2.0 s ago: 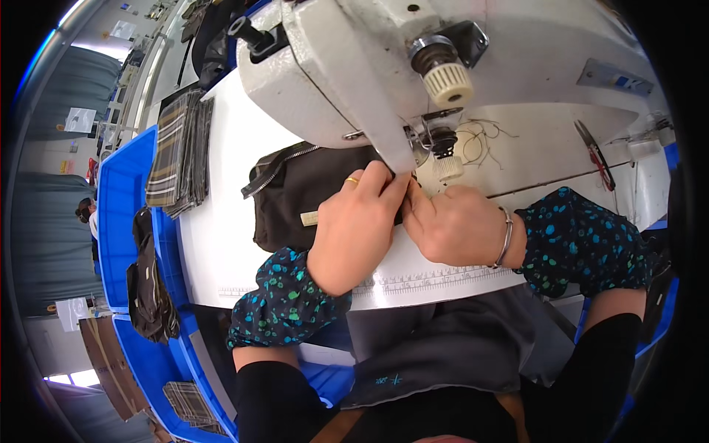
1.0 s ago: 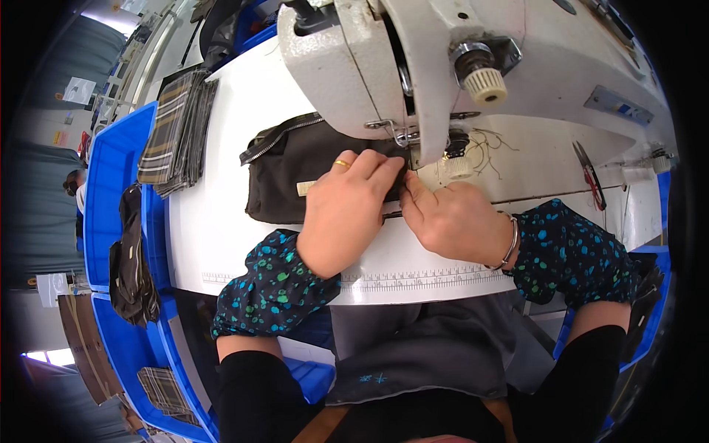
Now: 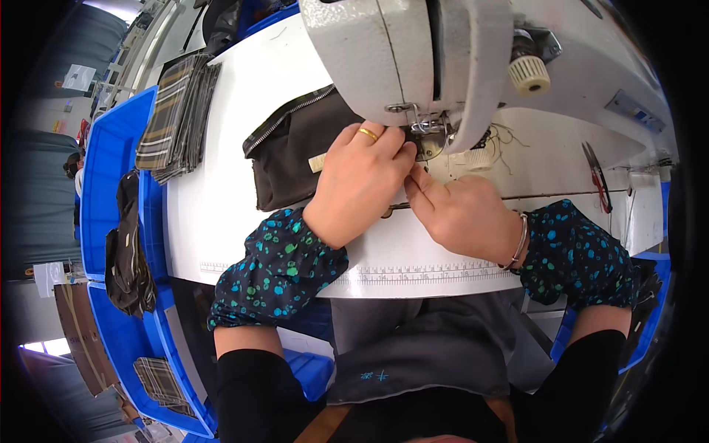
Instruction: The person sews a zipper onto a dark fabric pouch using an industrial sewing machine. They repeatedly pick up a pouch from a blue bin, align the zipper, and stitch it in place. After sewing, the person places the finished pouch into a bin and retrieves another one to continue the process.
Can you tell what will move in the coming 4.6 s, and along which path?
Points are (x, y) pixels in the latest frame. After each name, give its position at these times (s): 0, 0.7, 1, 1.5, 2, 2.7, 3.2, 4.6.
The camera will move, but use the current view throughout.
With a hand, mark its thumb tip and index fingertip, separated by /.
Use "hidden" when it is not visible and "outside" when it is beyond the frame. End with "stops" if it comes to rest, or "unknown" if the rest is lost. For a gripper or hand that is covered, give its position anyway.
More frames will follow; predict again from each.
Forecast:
dark zippered fabric pouch: (312, 150) (314, 145) (312, 145) (312, 141) (355, 229) (362, 231) (364, 242) (361, 186)
left hand: (397, 169)/(405, 150) (395, 170)/(408, 152) (394, 166)/(408, 149) (390, 165)/(401, 144) (387, 170)/(397, 144) (382, 181)/(401, 160) (401, 191)/(413, 160) (388, 188)/(412, 165)
right hand: (430, 207)/(417, 181) (431, 209)/(420, 181) (431, 210)/(420, 182) (432, 211)/(421, 183) (419, 214)/(420, 204) (422, 250)/(417, 225) (431, 253)/(426, 228) (428, 229)/(431, 211)

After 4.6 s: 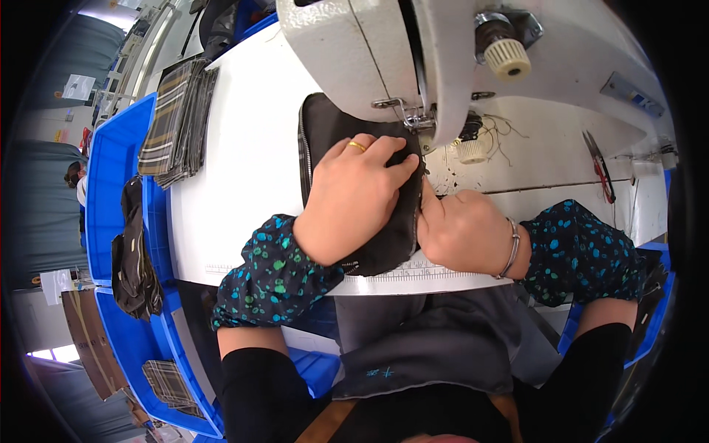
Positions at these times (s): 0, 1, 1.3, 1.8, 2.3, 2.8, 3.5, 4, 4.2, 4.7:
dark zippered fabric pouch: (360, 183) (361, 152) (345, 130) (348, 128) (350, 131) (353, 133) (350, 136) (321, 116) (311, 117) (313, 140)
left hand: (387, 184)/(410, 160) (390, 218)/(416, 185) (391, 185)/(407, 153) (394, 202)/(400, 162) (380, 196)/(401, 173) (383, 195)/(396, 180) (392, 208)/(407, 187) (386, 154)/(398, 136) (375, 150)/(389, 136) (341, 176)/(366, 152)
right hand: (429, 223)/(432, 205) (433, 237)/(437, 220) (431, 202)/(431, 188) (413, 215)/(399, 183) (424, 194)/(421, 173) (434, 201)/(429, 187) (433, 206)/(437, 202) (436, 185)/(443, 185) (435, 190)/(442, 188) (393, 176)/(397, 168)

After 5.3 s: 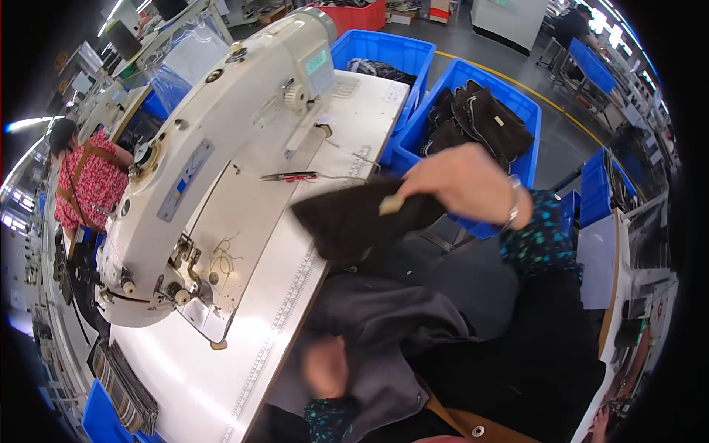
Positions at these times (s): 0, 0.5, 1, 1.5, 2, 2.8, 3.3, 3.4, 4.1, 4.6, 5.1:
dark zippered fabric pouch: (366, 216) (478, 153) hidden hidden hidden hidden hidden hidden hidden hidden hidden
plaid fabric panel: (116, 388) (116, 388) (116, 388) (117, 383) (197, 382) (204, 397) (204, 394) (204, 395) (201, 397) (207, 401) (214, 392)
left hand: (339, 344)/(339, 339) (316, 353)/(313, 347) (278, 389)/(270, 381) (137, 400)/(137, 405) (220, 361)/(218, 365) (247, 389)/(244, 388) (247, 391)/(244, 389) (248, 392)/(245, 391) (243, 390)/(238, 389) (244, 370)/(226, 367) (203, 366)/(181, 367)
right hand: (432, 186)/(406, 191) (504, 142)/(495, 125) (474, 165)/(470, 151) (420, 143)/(414, 135) (339, 320)/(331, 325) unknown

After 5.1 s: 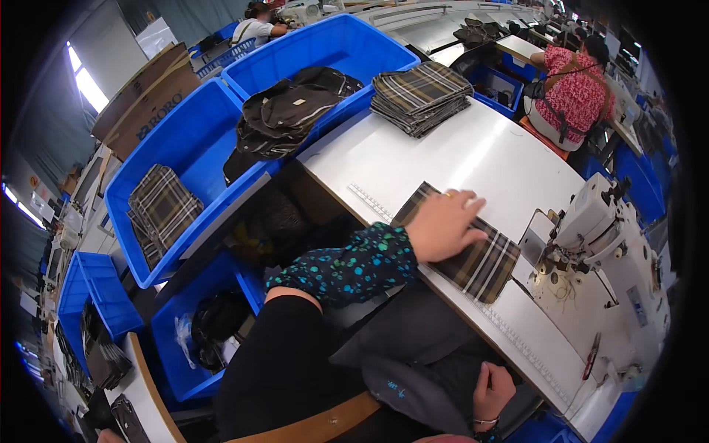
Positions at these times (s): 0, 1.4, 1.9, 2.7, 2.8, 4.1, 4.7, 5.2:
plaid fabric panel: (463, 244) (469, 238) (469, 238) (469, 238) (469, 238) (469, 238) (460, 281) (463, 281)
dark zippered fabric pouch: hidden (431, 348) (410, 368) (469, 245) (466, 238) (472, 250) stops
left hand: (482, 236)/(478, 203) (386, 294)/(387, 289) (446, 367)/(428, 371) (370, 226)/(387, 209) (369, 216)/(387, 199) (511, 248)/(508, 243) stops
right hand: (479, 370)/(485, 362) (461, 410)/(464, 383) (432, 379)/(434, 353) (498, 341)/(502, 331) (496, 330)/(500, 323) (486, 308)/(490, 298) (481, 317)/(488, 308) (495, 303)/(503, 291)

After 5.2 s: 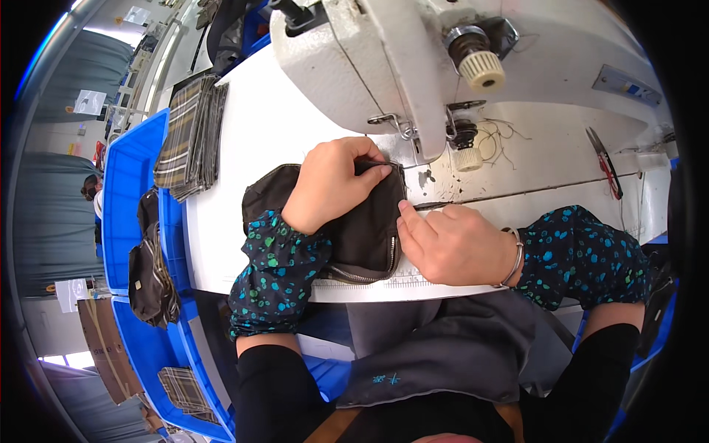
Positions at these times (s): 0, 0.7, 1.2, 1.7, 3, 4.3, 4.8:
plaid fabric panel: (346, 281) (349, 276) (364, 256) (362, 244) (294, 235) (303, 215) (298, 203)
dark zippered fabric pouch: (341, 225) (342, 224) (354, 201) (351, 195) (339, 180) (325, 159) (321, 148)
left hand: (384, 169)/(378, 162) (388, 165)/(375, 158) (408, 137)/(398, 121) (392, 130)/(384, 112) (398, 237)/(419, 200) (410, 188)/(420, 171) (406, 172)/(416, 158)
right hand: (420, 242)/(416, 222) (420, 240)/(418, 223) (438, 221)/(443, 208) (439, 208)/(444, 200) (440, 253)/(445, 238) (437, 232)/(431, 205) (435, 215)/(423, 190)

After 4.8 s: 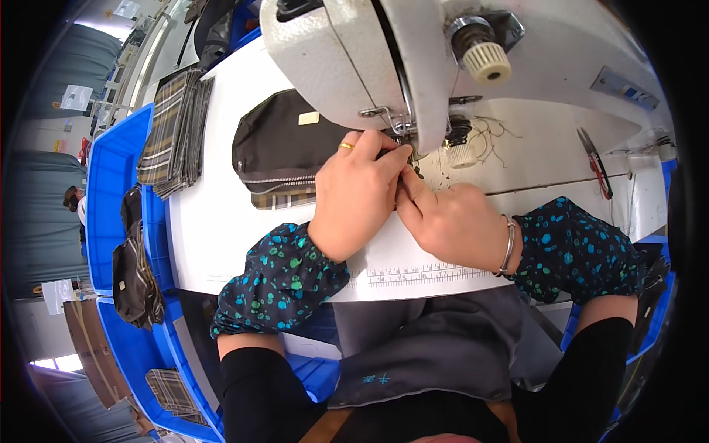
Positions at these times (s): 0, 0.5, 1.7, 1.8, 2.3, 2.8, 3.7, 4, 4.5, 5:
plaid fabric panel: (284, 199) (277, 200) hidden hidden hidden (379, 259) (419, 263) (413, 312) (371, 291) (378, 288)
dark zippered fabric pouch: (307, 144) (305, 143) (302, 175) (300, 172) (304, 177) (334, 234) (355, 242) (356, 241) (348, 217) (347, 208)
left hand: (394, 169)/(404, 155) (378, 189)/(401, 165) (388, 182)/(391, 160) (385, 183)/(388, 162) (390, 185)/(393, 161) (366, 163)/(365, 164) (386, 219)/(412, 189) (388, 221)/(415, 192) (384, 189)/(403, 167) (392, 214)/(414, 194)
right hand: (423, 213)/(411, 187) (421, 216)/(411, 191) (416, 200)/(419, 192) (413, 205)/(415, 196) (418, 200)/(418, 192) (422, 193)/(426, 189) (447, 247)/(455, 237) (432, 277)/(438, 263) (428, 247)/(427, 229) (431, 263)/(428, 239)

